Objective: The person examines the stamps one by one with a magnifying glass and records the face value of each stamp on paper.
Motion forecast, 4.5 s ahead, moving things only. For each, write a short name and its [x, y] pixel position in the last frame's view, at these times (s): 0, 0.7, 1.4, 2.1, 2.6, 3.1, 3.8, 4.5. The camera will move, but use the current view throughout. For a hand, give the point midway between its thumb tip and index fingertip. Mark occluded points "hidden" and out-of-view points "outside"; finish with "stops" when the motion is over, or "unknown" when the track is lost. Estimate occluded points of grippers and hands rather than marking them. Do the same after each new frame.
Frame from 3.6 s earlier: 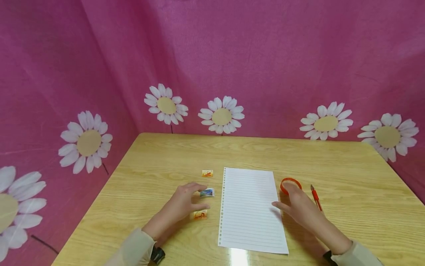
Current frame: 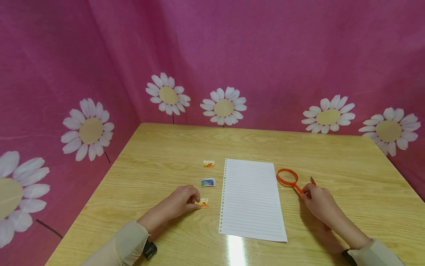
red magnifying glass: [291, 182] [292, 181] [289, 181] [285, 187] [283, 189] [279, 191] [273, 195] [264, 197]
right hand: [300, 192] [302, 192] [302, 192] [301, 197] [300, 199] [297, 200] [291, 201] [281, 202]

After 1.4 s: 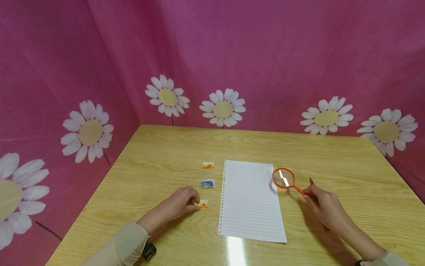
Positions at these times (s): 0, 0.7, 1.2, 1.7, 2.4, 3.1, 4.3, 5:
red magnifying glass: [288, 182] [284, 188] [282, 189] [278, 192] [272, 196] [263, 198] [248, 201] [239, 203]
right hand: [301, 193] [300, 198] [299, 199] [296, 201] [291, 202] [281, 203] [266, 205] [257, 204]

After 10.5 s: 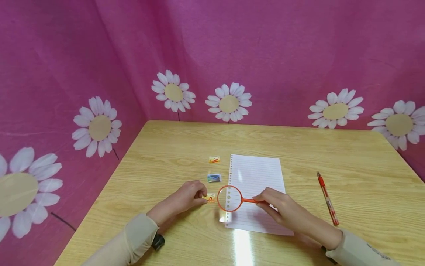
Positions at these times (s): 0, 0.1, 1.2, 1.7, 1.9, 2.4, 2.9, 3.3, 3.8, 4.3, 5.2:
red magnifying glass: [237, 199] [238, 199] [250, 196] [256, 194] [259, 194] [266, 195] [277, 194] [284, 194] [292, 193] [301, 193] [309, 191]
right hand: [257, 201] [258, 201] [270, 200] [275, 199] [278, 199] [285, 200] [294, 199] [301, 199] [309, 200] [318, 199] [327, 201]

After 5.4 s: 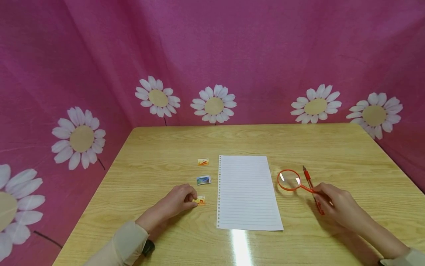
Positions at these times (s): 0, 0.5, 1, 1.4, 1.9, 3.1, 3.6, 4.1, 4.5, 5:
left hand: [199, 199] [199, 199] [200, 199] [199, 199] [199, 199] [201, 200] [208, 200] [214, 205] [218, 209] [221, 215]
right hand: [310, 190] [309, 190] [305, 191] [302, 193] [301, 196] [294, 202] [298, 189] [302, 182] [303, 179] [304, 176]

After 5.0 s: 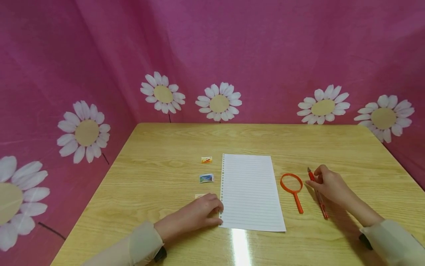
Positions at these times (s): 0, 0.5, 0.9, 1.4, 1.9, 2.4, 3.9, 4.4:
red pen: [317, 193] [317, 192] [317, 191] [316, 194] [319, 194] [326, 199] [338, 188] [322, 190]
right hand: [309, 178] [308, 176] [310, 174] [307, 174] [315, 178] [320, 180] [312, 181] [298, 184]

